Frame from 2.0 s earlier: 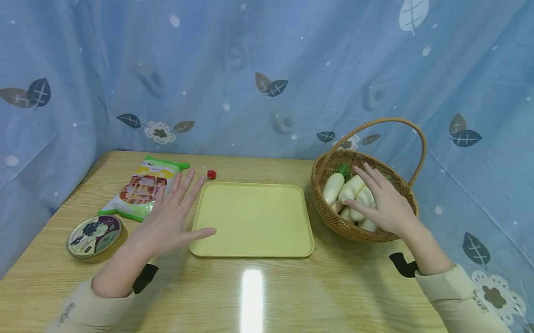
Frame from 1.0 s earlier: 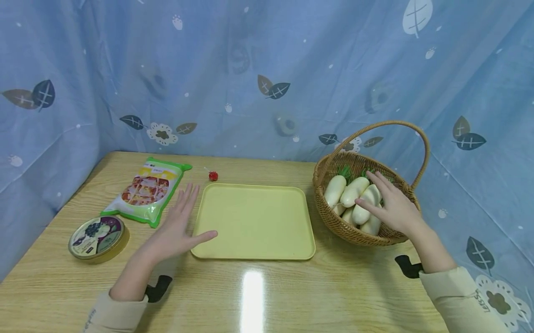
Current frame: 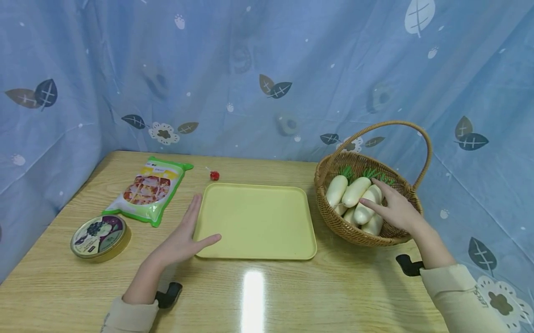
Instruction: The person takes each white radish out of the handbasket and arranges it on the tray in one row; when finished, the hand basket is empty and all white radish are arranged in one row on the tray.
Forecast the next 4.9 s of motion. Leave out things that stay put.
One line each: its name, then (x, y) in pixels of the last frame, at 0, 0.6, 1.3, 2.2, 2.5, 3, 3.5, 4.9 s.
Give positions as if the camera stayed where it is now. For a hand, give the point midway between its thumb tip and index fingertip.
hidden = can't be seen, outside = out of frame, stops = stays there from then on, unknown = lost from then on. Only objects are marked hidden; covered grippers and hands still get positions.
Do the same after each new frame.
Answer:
white radish with green leaves: (368, 205) (368, 205) (368, 205) (373, 205) (376, 205) (377, 201) (372, 200) (355, 214)
right hand: (372, 188) (372, 189) (370, 190) (376, 193) (379, 192) (383, 187) (376, 185) (355, 199)

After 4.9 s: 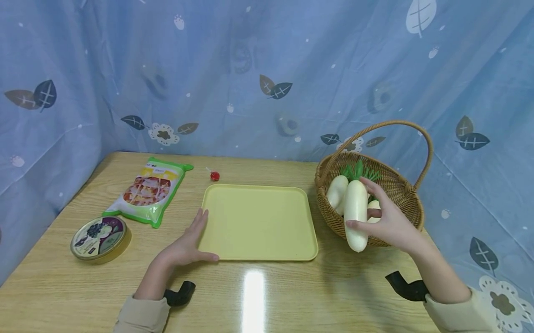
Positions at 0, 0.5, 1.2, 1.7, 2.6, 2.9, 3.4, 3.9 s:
white radish with green leaves: (356, 215) (350, 223) (333, 232) (316, 232) (289, 233) (281, 232) (269, 229) (259, 229)
right hand: (356, 199) (349, 209) (331, 217) (312, 218) (286, 222) (279, 222) (265, 219) (255, 219)

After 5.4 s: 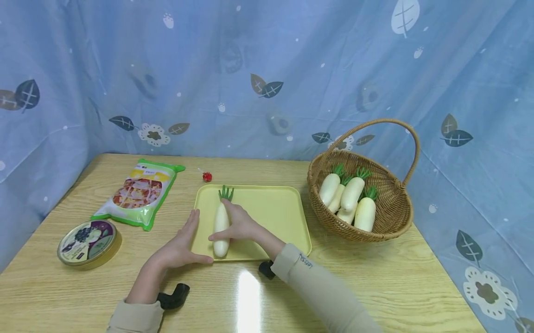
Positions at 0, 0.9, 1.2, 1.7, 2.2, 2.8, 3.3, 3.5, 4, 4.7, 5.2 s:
white radish with green leaves: (222, 228) (207, 230) stops
right hand: (216, 217) (200, 219) (200, 219) (200, 218) (201, 217) (213, 211) (231, 211) (240, 207) (269, 202) (302, 192) (318, 188)

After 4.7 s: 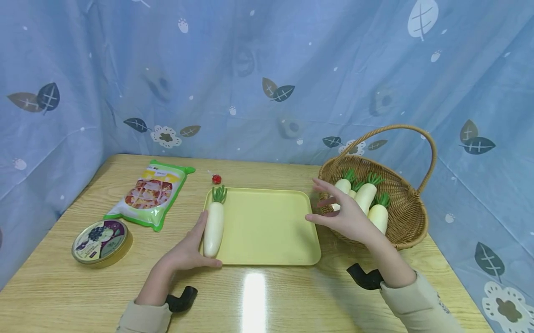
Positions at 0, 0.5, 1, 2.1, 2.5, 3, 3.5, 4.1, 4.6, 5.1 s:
right hand: (312, 198) (329, 194) (345, 190) (369, 187) (370, 188) (366, 187) (365, 190) (363, 195) (363, 196) (370, 193)

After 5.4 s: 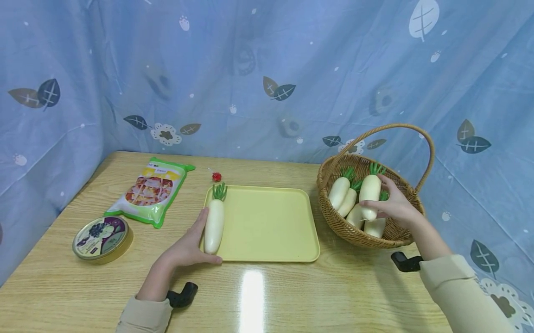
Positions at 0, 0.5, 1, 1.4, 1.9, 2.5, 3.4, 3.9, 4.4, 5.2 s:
white radish with green leaves: (370, 197) (370, 196) (367, 201) (361, 212) (355, 220) (345, 227) (319, 228) (303, 229) (292, 229) (273, 228)
right hand: (374, 187) (375, 186) (372, 192) (366, 200) (359, 208) (347, 215) (321, 217) (305, 218) (294, 219) (275, 219)

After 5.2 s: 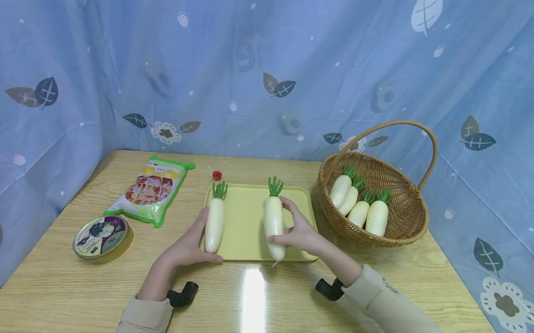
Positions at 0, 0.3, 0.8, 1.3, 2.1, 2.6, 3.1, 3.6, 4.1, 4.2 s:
white radish with green leaves: (274, 227) (267, 227) (255, 227) (245, 227) (237, 229) stops
right hand: (275, 218) (268, 218) (255, 219) (246, 219) (236, 222) (234, 221) (233, 220) (234, 221) (236, 218) (237, 218)

